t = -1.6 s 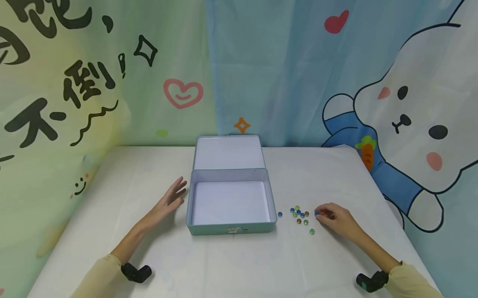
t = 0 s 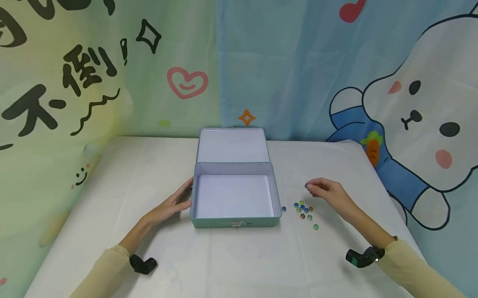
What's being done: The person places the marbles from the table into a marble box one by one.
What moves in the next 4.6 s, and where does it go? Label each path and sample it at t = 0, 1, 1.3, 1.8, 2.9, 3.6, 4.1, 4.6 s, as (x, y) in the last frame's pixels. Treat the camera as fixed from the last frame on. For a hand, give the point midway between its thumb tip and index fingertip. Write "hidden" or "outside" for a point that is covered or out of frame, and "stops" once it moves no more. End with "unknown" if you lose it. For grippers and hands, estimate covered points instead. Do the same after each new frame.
blue glass marble: (306, 185) (212, 172) (207, 183) (208, 189) (226, 189) stops
right hand: (310, 185) (219, 174) (215, 183) (218, 188) (239, 176) (314, 219) (316, 223) (318, 225)

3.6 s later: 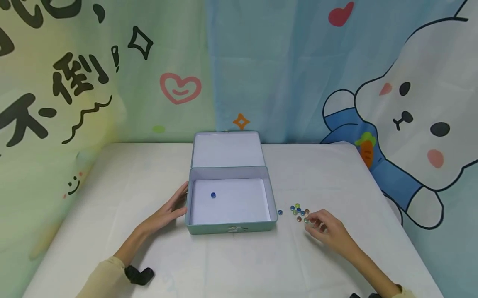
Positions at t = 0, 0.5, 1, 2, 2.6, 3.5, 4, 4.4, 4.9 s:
green glass marble: hidden (311, 228) (311, 229) (315, 223) (307, 203) (254, 172) (222, 179) (209, 187) (207, 194)
right hand: (311, 222) (313, 225) (315, 227) (320, 222) (312, 203) (260, 175) (228, 181) (216, 187) (214, 194)

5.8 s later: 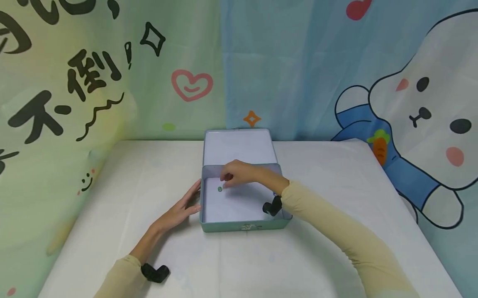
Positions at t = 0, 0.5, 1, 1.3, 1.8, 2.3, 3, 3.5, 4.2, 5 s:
brown glass marble: (320, 210) (320, 210) (320, 210) (320, 210) (320, 209) (324, 202) (314, 190) (296, 181) (248, 173) (230, 189)
right hand: (229, 183) (279, 174) (327, 205) (325, 207) (323, 208) (326, 202) (318, 191) (300, 182) (254, 174) (236, 189)

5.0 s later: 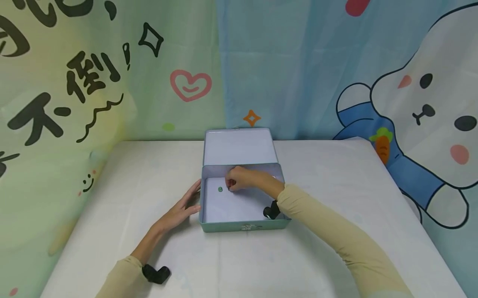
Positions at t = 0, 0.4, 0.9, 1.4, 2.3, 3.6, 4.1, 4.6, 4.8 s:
brown glass marble: (229, 189) (230, 189) (250, 198) stops
pale green glass marble: (320, 218) (320, 218) (320, 218) (320, 218) (320, 218) (320, 217) (320, 217) (321, 213) (319, 207)
right hand: (236, 188) (235, 188) (235, 185) (263, 183) (324, 220) (323, 218) (323, 217) (324, 214) (324, 208)

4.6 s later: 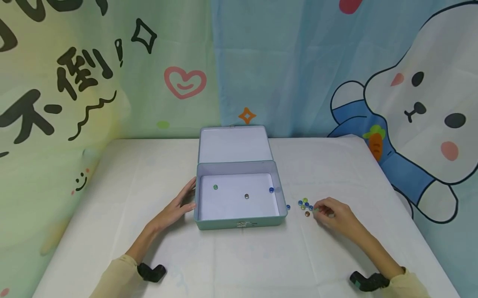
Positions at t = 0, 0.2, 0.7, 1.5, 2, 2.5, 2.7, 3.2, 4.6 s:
pale green glass marble: (316, 209) (314, 204) (303, 192) (235, 165) (220, 183) (223, 187) (223, 187) (224, 187) (241, 195)
right hand: (319, 210) (318, 205) (308, 192) (242, 167) (228, 183) (231, 186) (230, 187) (230, 186) (315, 195)

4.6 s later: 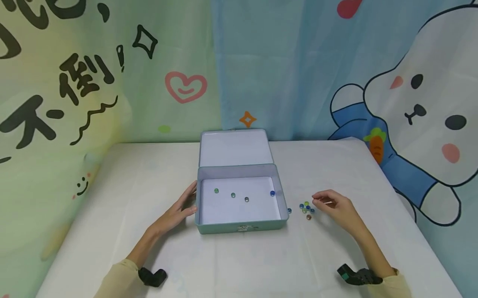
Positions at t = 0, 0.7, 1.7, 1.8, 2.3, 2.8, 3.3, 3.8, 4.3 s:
reddish amber glass marble: (308, 217) (308, 217) (306, 210) (306, 207) (297, 184) (257, 171) (231, 181) (230, 189) (230, 190)
right hand: (316, 198) (310, 217) (311, 211) (311, 208) (302, 185) (263, 172) (238, 181) (237, 190) (237, 191)

